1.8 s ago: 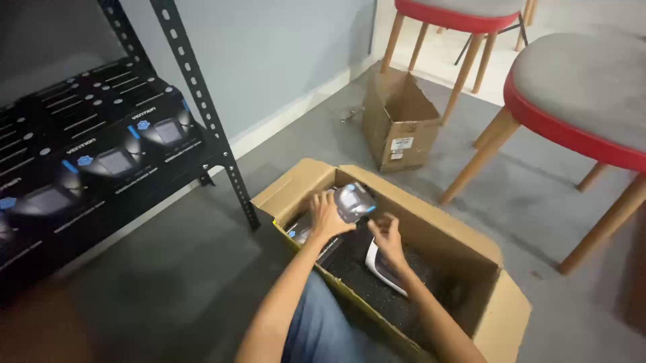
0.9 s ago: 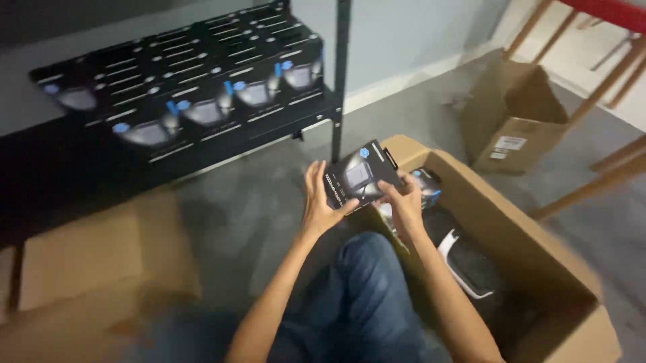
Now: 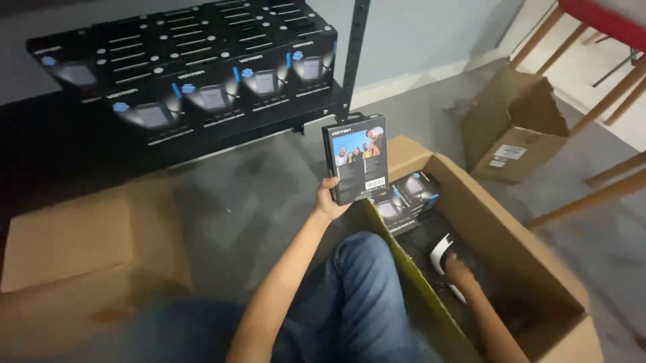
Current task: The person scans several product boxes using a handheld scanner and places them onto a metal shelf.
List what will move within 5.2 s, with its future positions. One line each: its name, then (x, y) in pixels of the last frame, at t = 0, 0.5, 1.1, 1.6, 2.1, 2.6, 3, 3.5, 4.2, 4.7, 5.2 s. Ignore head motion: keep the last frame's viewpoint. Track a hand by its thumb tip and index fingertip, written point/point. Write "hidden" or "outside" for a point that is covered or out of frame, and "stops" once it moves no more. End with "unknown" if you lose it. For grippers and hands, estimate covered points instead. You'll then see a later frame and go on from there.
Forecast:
black Vention power bank box: (357, 159) (329, 142) (288, 118) (285, 124) (321, 137) (361, 152) (393, 168) (364, 161) (102, 143) (91, 99) (109, 78)
white and dark handheld barcode scanner: (444, 264) (446, 227) (335, 205) (330, 206) (394, 196) (445, 231) (440, 248) (433, 256) stops
left hand: (338, 183)/(350, 162) (307, 160)/(318, 144) (263, 136)/(276, 130) (260, 144)/(272, 135) (306, 155)/(310, 138) (349, 165)/(351, 156) (381, 181)/(380, 177) (357, 173)/(355, 164) (149, 158)/(78, 149) (95, 108)/(52, 101) (116, 89)/(79, 78)
right hand: (440, 282)/(452, 257) (431, 237)/(449, 225) (325, 235)/(329, 223) (327, 236)/(333, 231) (383, 222)/(396, 199) (428, 239)/(445, 230) (423, 257)/(445, 251) (430, 216)/(440, 211) (144, 169)/(138, 137) (128, 137)/(132, 99) (135, 129)/(141, 89)

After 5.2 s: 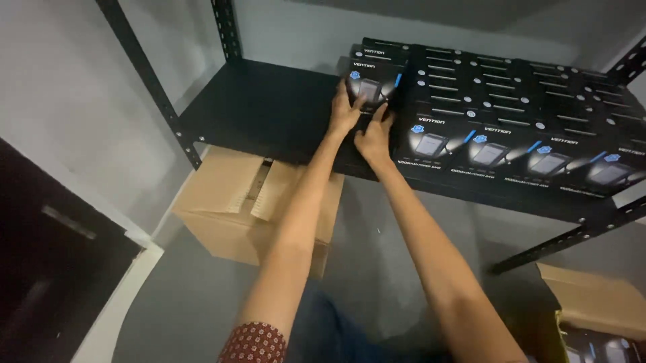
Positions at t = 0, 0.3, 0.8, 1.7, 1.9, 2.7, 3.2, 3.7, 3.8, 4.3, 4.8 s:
black Vention power bank box: (371, 86) (374, 80) (380, 80) (380, 81) (379, 82) (386, 81) stops
left hand: (367, 95)/(348, 75) (367, 92)/(347, 76) (371, 97)/(353, 79) (376, 94)/(360, 80) (371, 97)/(356, 81) (439, 188)/(437, 183) (395, 129)/(394, 113) (381, 118)/(377, 106) (386, 123)/(379, 107) (407, 114)/(398, 108) (391, 117)/(389, 105)
right hand: (360, 133)/(387, 103) (359, 126)/(386, 99) (361, 126)/(385, 100) (361, 127)/(382, 107) (360, 127)/(380, 108) (459, 242)/(465, 222) outside outside outside outside outside

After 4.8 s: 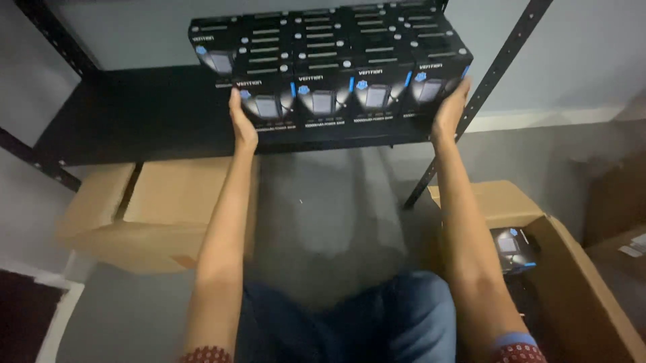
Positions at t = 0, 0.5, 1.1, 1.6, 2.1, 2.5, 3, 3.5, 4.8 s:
left hand: (237, 93)/(239, 82) (233, 86)/(241, 72) (242, 89)/(241, 82) (239, 94)/(245, 87) (237, 97)/(237, 89) (233, 95)/(238, 86) (236, 93)/(241, 85) (239, 92)/(242, 79) (356, 137)/(327, 114)
right hand: (471, 81)/(468, 79) (482, 62)/(466, 68) (467, 52)/(459, 57) (471, 72)/(442, 62) (474, 77)/(453, 67) (467, 79)/(454, 72) (470, 72)/(440, 62) (461, 70)/(462, 70) (437, 108)/(454, 103)

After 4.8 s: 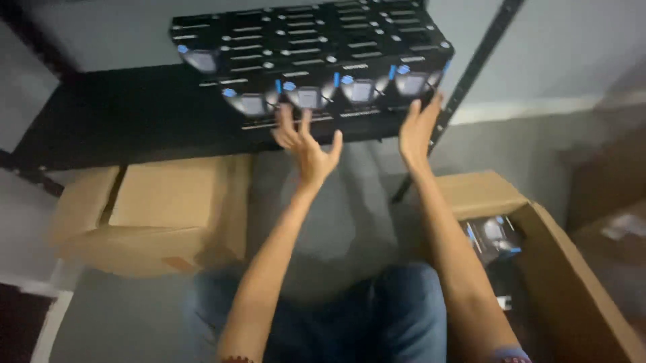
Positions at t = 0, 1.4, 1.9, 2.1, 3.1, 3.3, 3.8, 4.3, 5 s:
black Vention power bank box: hidden (465, 254) (509, 251) (516, 238) (547, 211) (550, 212) (547, 211) (510, 222) (493, 217)
white and dark handheld barcode scanner: (503, 305) (503, 305) (503, 305) (503, 305) (550, 329) (560, 333) (552, 327) (494, 313) (506, 320)
left hand: (340, 132)/(309, 110) (481, 256)/(487, 229) (538, 267)/(500, 225) (499, 231)/(512, 232) (530, 220)/(533, 210) (531, 220)/(536, 212) (527, 220)/(534, 211) (506, 241)/(501, 233) (487, 214)/(459, 192)
right hand: (420, 100)/(437, 94) (470, 264)/(480, 261) (503, 287)/(532, 269) (485, 333)/(518, 312) (515, 333)/(528, 341) (520, 337)/(529, 347) (525, 329)/(544, 326) (476, 324)/(501, 320) (476, 240)/(498, 227)

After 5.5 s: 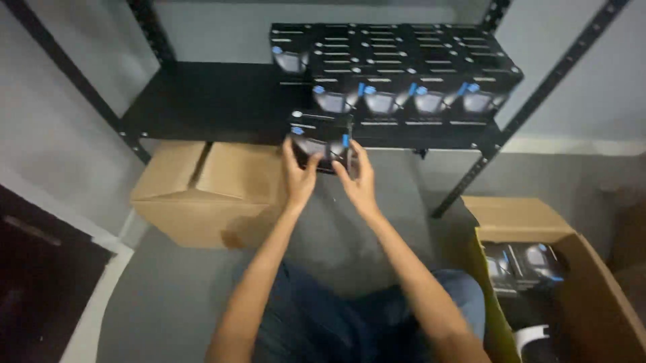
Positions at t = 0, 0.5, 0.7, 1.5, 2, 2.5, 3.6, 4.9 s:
black Vention power bank box: (321, 141) (272, 98) (277, 84) (293, 71) (292, 71) (290, 72) (290, 71) hidden
black Vention power bank box: (499, 268) (499, 268) (499, 268) (499, 268) (499, 268) (499, 268) (499, 268) (479, 256)
left hand: (319, 153)/(288, 138) (274, 106)/(248, 92) (278, 94)/(255, 80) (284, 93)/(274, 73) (284, 90)/(274, 76) (254, 59)/(260, 62) (266, 82)/(263, 72) (495, 266)/(485, 246)
right hand: (335, 161)/(350, 140) (281, 139)/(292, 104) (279, 131)/(289, 102) (286, 115)/(298, 90) (285, 112)/(293, 85) (283, 114)/(292, 87) (279, 122)/(280, 107) (477, 269)/(492, 277)

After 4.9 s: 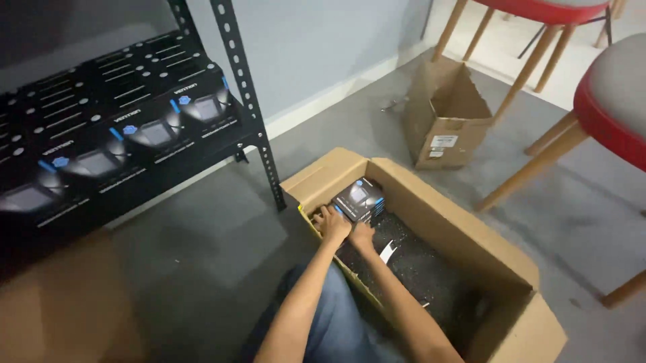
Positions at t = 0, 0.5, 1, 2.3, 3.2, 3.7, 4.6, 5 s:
black Vention power bank box: (331, 219) (351, 209) (355, 188) (354, 165) (363, 124) (352, 141) (269, 178) (102, 216)
white and dark handheld barcode scanner: (392, 260) (392, 260) (392, 260) (412, 212) (406, 220) (396, 223) (380, 270) (380, 270)
left hand: (344, 220)/(329, 208) (354, 205)/(321, 195) (354, 180)/(361, 182) (341, 165)/(358, 159) (350, 153)/(359, 131) (356, 163)/(355, 144) (295, 189)/(254, 168) (135, 220)/(79, 213)
right hand: (341, 227)/(356, 224) (367, 212)/(371, 211) (382, 211)/(380, 209) (397, 220)/(409, 216) (384, 240)/(392, 242) (380, 239)/(398, 225) (310, 213)/(307, 194) (171, 218)/(158, 200)

